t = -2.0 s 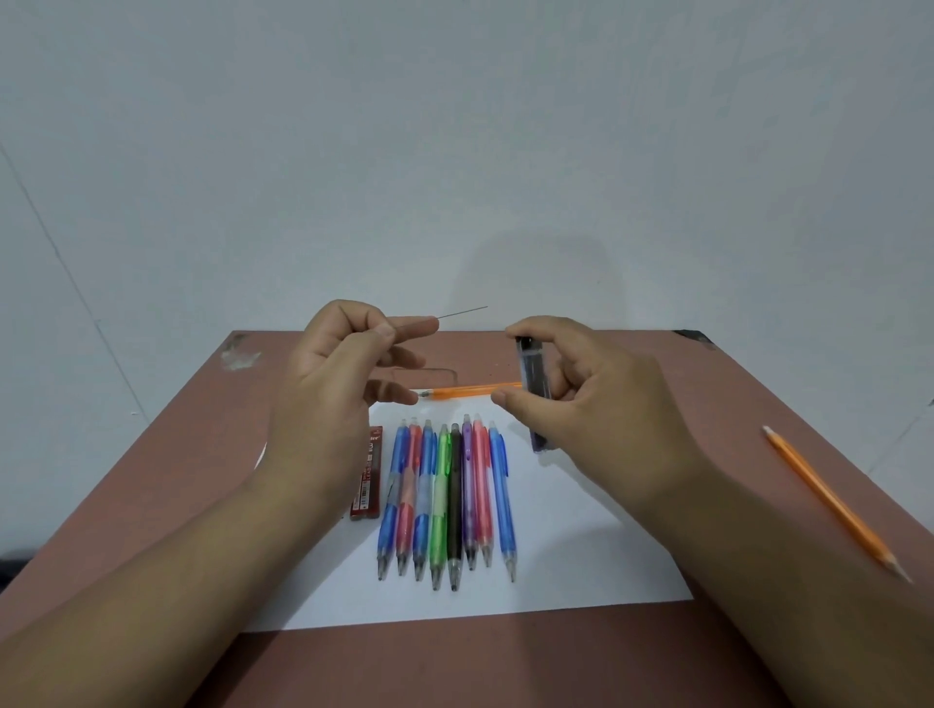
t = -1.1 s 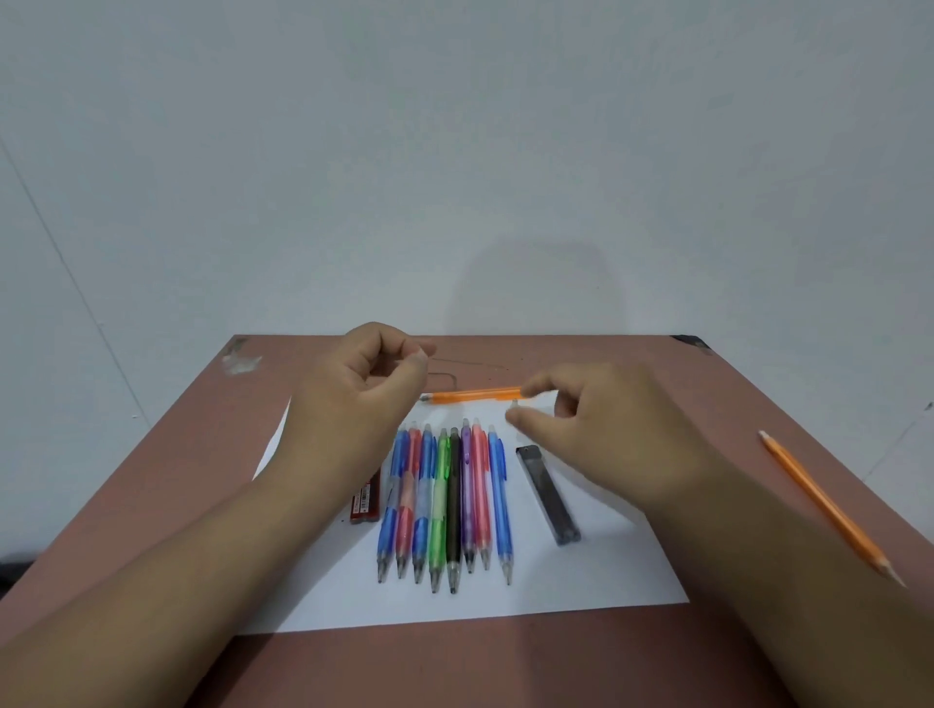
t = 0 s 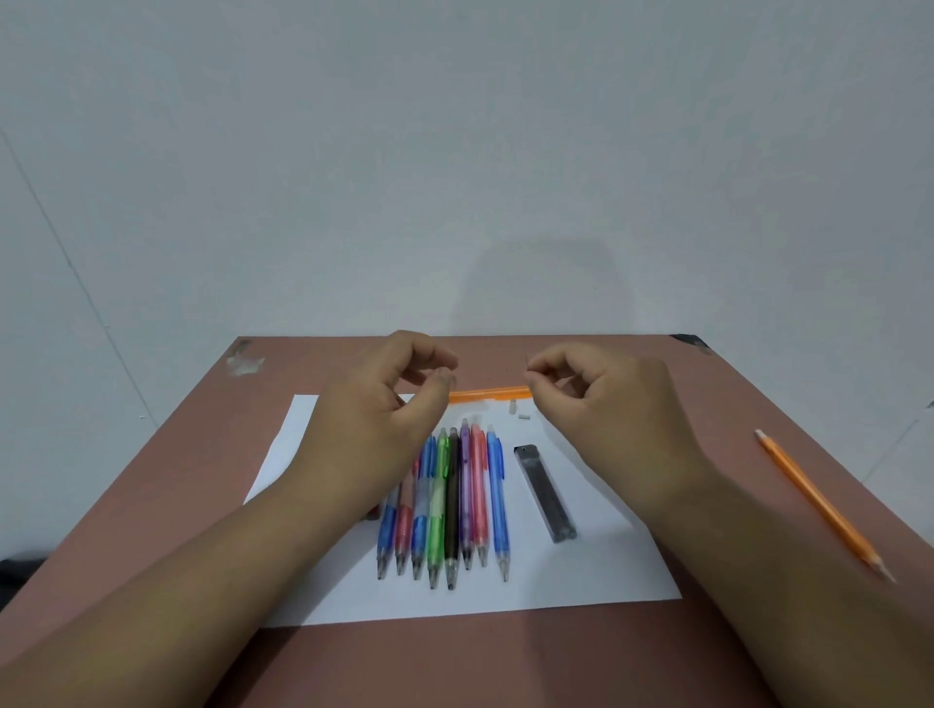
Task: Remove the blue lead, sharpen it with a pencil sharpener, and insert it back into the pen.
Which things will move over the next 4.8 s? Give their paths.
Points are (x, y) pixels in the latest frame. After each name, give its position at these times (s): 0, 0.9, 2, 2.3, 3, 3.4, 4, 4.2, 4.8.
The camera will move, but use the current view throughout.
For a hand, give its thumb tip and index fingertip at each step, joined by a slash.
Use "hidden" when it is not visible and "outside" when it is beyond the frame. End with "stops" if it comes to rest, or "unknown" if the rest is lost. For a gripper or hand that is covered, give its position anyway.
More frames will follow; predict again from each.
orange mechanical pencil: (479, 396) (474, 389) (452, 370) (456, 371) (455, 377) (457, 377) (449, 370) (440, 361) (441, 366)
thin pencil lead: (499, 366) (571, 369) (491, 364) (491, 369) (489, 368) hidden hidden hidden hidden
small white pencil eraser: (524, 418) (524, 418) (524, 418) (524, 418) (524, 418) (524, 418) (524, 418) (524, 418) (518, 390)
left hand: (444, 369)/(456, 360) (466, 386)/(464, 383) (454, 379)/(472, 362) (456, 382)/(474, 353) (454, 383)/(471, 368) (455, 383)/(472, 370) (455, 378)/(462, 360) (448, 377)/(449, 357) (441, 373)/(450, 350)
right hand: (537, 375)/(528, 380) (549, 361)/(541, 361) (516, 367)/(505, 350) (515, 363)/(507, 350) (514, 371)/(499, 358) (512, 370)/(499, 357) (536, 353)/(522, 336) (557, 387)/(537, 396) (541, 380)/(532, 392)

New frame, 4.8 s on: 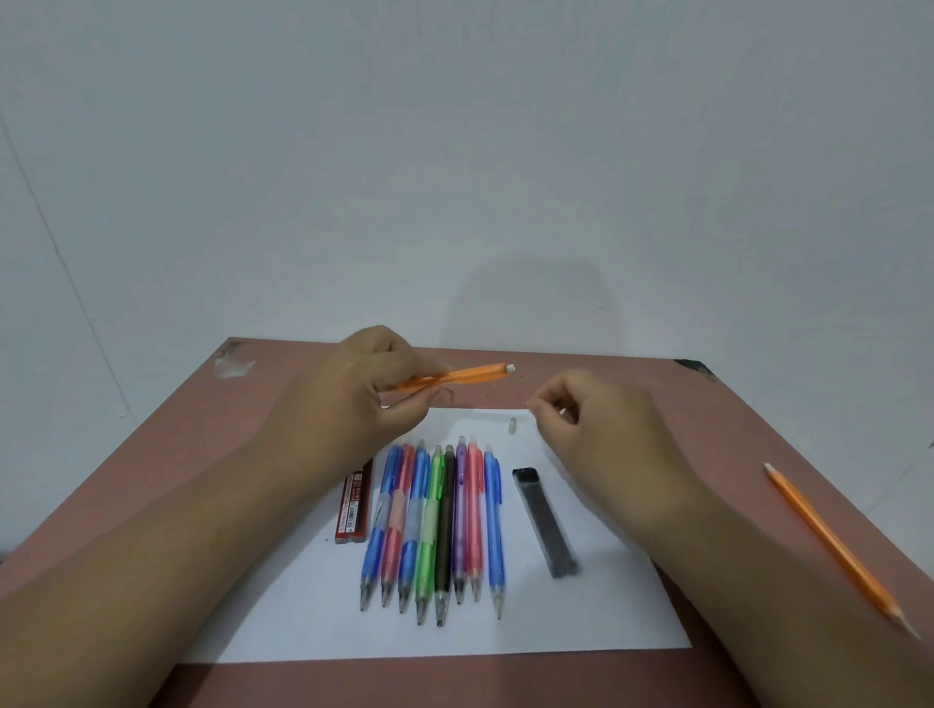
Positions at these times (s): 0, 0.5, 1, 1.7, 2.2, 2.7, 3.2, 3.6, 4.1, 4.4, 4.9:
orange mechanical pencil: (441, 380) (444, 382) (445, 381) (447, 381) (440, 379) (435, 379) (436, 377) (443, 380) (504, 397) (592, 400) (603, 402)
small white pencil eraser: (520, 409) (517, 380) (516, 381) (509, 382) (505, 383) (502, 381) (501, 379) hidden hidden hidden hidden
small clear pencil cap: (512, 426) (512, 426) (512, 426) (512, 426) (512, 426) (515, 384) (512, 380) (509, 387) (570, 374) (608, 366) (676, 352)
left hand: (440, 387)/(451, 363) (438, 389)/(449, 363) (439, 386)/(448, 360) (429, 386)/(445, 363) (425, 381)/(439, 359) (427, 380)/(435, 358) (422, 379)/(435, 354) (427, 384)/(440, 362) (487, 423)/(506, 393) (482, 358)/(513, 406) (484, 357)/(528, 455)
right hand: (544, 399)/(535, 412) (528, 391)/(518, 389) (533, 391)/(523, 386) (520, 393)/(510, 395) (517, 414)/(500, 393) (531, 379)/(524, 371) (530, 379)/(525, 368) (518, 387)/(512, 377) (562, 345)/(534, 357) (658, 315)/(623, 331) (665, 337)/(657, 354)

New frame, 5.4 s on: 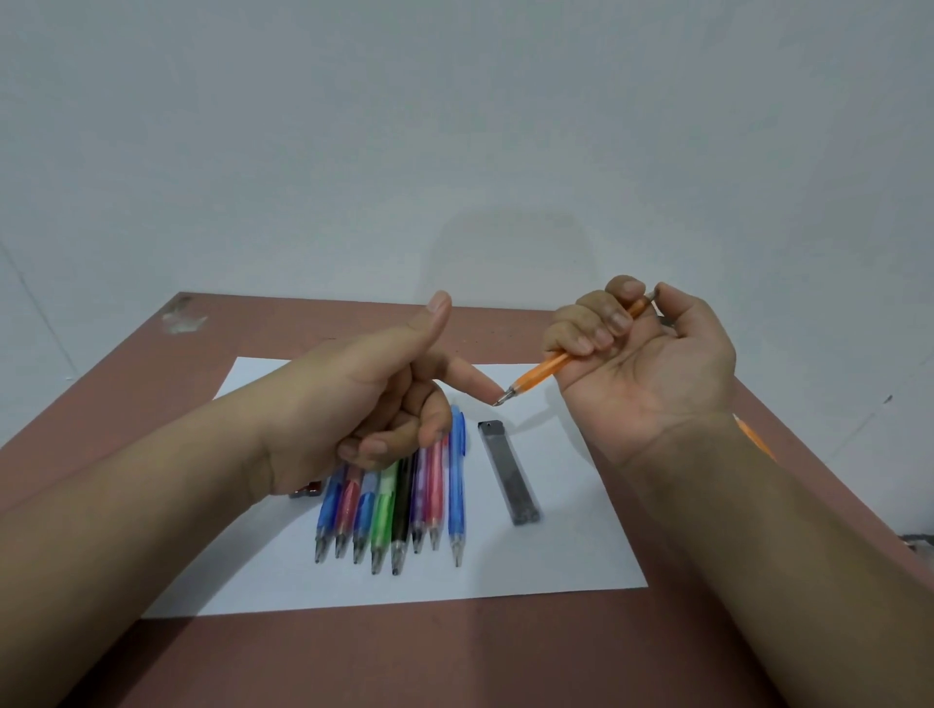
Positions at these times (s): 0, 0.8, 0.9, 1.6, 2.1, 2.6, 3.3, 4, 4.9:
left hand: (443, 298)/(488, 404) (440, 300)/(486, 404) (438, 299)/(486, 403) (440, 299)/(486, 403) (442, 299)/(490, 400) (441, 302)/(497, 394) (446, 299)/(501, 393) (447, 395)/(496, 404) (490, 402)/(508, 397)
right hand: (643, 286)/(627, 300) (643, 287)/(626, 297) (639, 291)/(630, 299) (644, 289)/(630, 296) (645, 289)/(623, 284) (658, 287)/(633, 287) (658, 290)/(642, 284) stops

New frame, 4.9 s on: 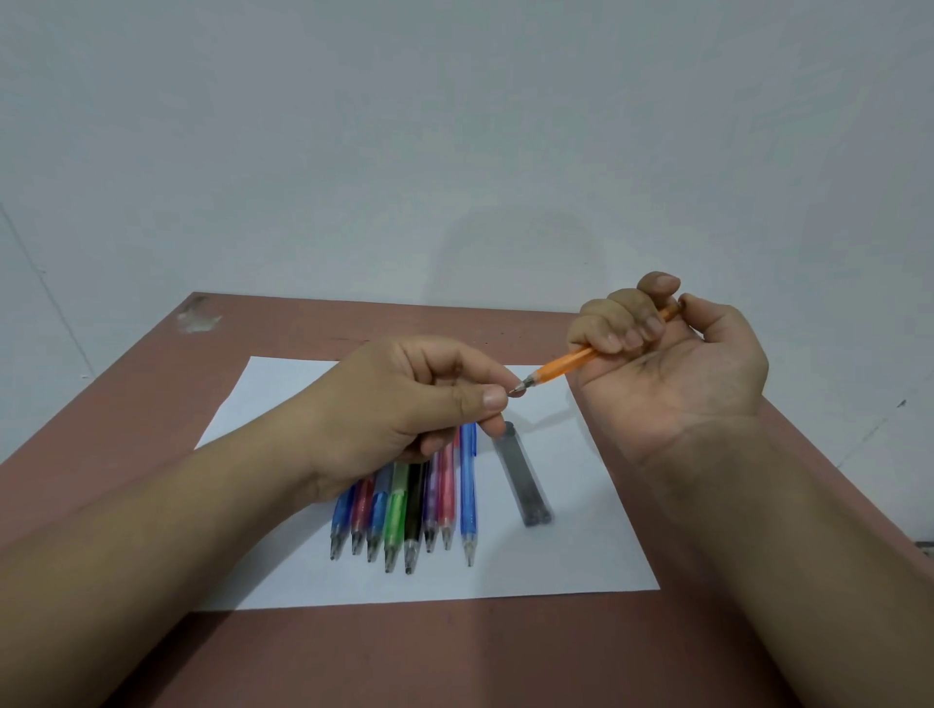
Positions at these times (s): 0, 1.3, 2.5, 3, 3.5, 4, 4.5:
orange mechanical pencil: (597, 349) (558, 327) (804, 483) (778, 480) (773, 477) stops
small clear pencil cap: (680, 304) (612, 284) hidden (706, 420) stops
left hand: (503, 403)/(521, 398) (485, 372)/(486, 394) (865, 596)/(816, 497) (792, 553)/(740, 473) (573, 500)/(559, 403) (336, 530)/(367, 402) (332, 532)/(353, 400)
right hand: (665, 298)/(659, 291) (557, 301)/(554, 305) (770, 439)/(748, 423) (750, 426)/(720, 422) (696, 413)/(676, 419) (488, 561)/(487, 361) (455, 414)/(478, 412)

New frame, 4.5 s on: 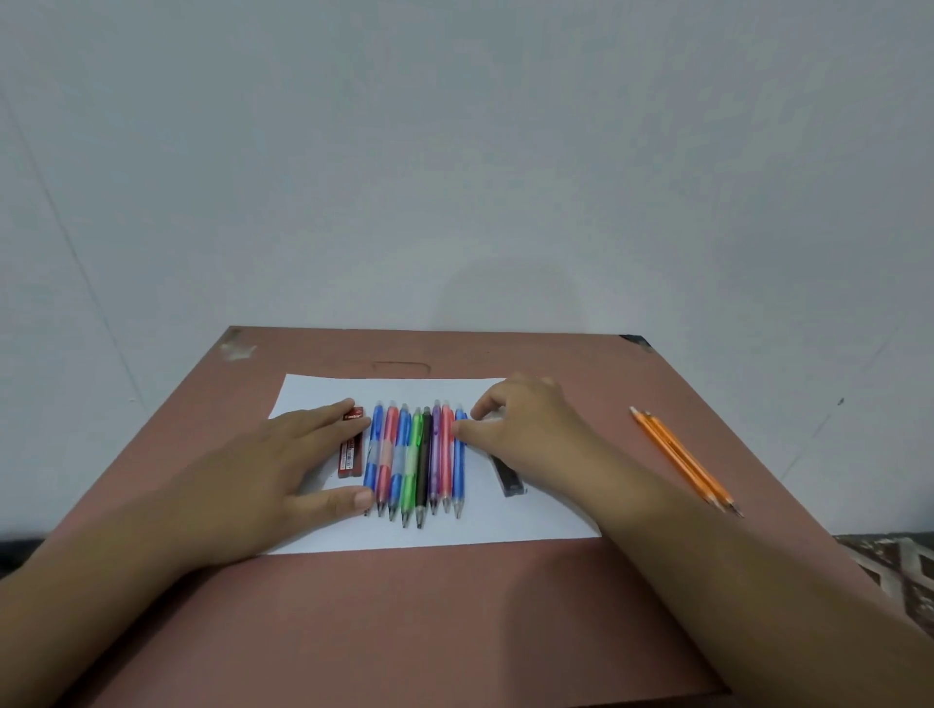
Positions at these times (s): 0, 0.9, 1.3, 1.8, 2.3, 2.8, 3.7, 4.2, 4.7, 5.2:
blue mechanical pencil: (458, 461) (482, 415) (444, 320) (419, 336) (399, 346) (408, 350) (401, 352) (413, 355) (427, 354) (433, 376)
small clear pencil cap: (460, 406) (454, 354) (454, 257) (471, 312) hidden hidden (475, 390) stops
small white pencil eraser: hidden hidden hidden hidden (456, 326) (464, 335) (484, 402) stops
left hand: (366, 496)/(372, 407) (364, 476)/(372, 397) (463, 343)/(458, 322) (419, 357)/(430, 338) (404, 355)/(415, 341) (414, 363)/(429, 349) (405, 360)/(418, 344) (411, 368)/(423, 351) (392, 357)/(399, 339) (399, 369)/(403, 375)
right hand: (450, 415)/(468, 415) (480, 384)/(480, 401) (453, 299)/(450, 304) (471, 317)/(465, 311) (481, 376)/(474, 385) (478, 389)/(473, 384) (490, 390)/(486, 400) (466, 357)/(457, 332) (489, 352)/(478, 355) (497, 374)/(504, 387)

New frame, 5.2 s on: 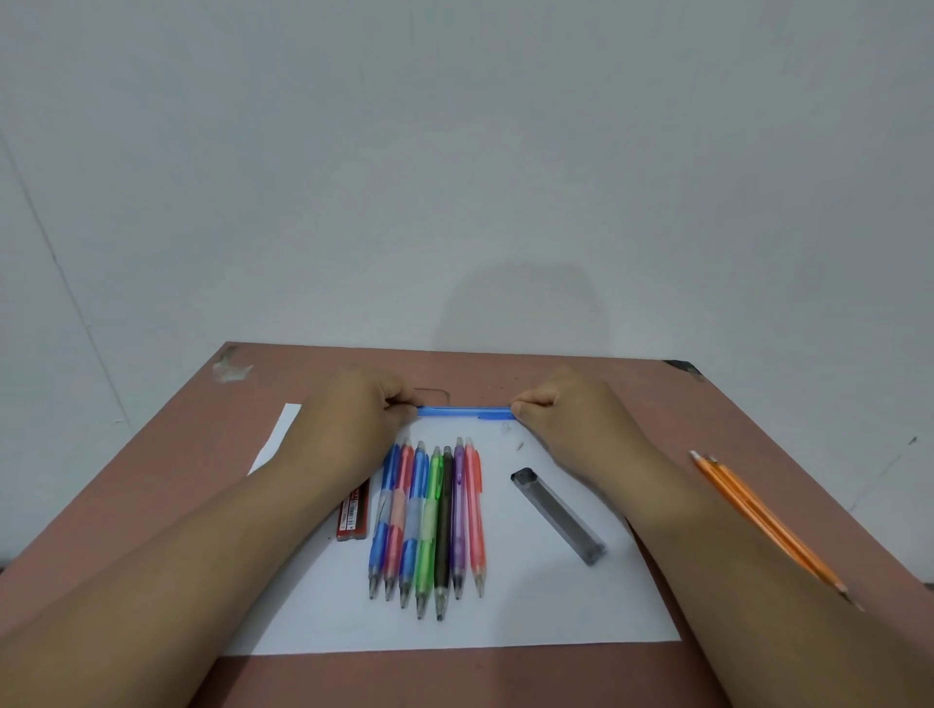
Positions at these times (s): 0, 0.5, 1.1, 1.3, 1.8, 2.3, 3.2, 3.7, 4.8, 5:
gray lead case with black lid: (558, 515) (558, 515) (555, 485) (523, 457) (487, 420) (503, 393) (522, 368) (553, 366) (505, 372) (510, 374)
left hand: (415, 398)/(419, 405) (418, 391)/(416, 387) (451, 391)/(452, 377) (480, 415)/(493, 383) (460, 379)/(482, 363) (454, 367)/(470, 336) (456, 379)/(481, 351) (437, 348)/(471, 370) (453, 397)/(485, 397) (457, 400)/(490, 396)
right hand: (530, 406)/(537, 421) (515, 419)/(536, 427) (520, 469)/(537, 460) (497, 438)/(514, 428) (477, 436)/(468, 400) (482, 400)/(466, 364) (511, 382)/(484, 350) (532, 361)/(545, 339) (535, 385)/(481, 345) (535, 389)/(472, 350)

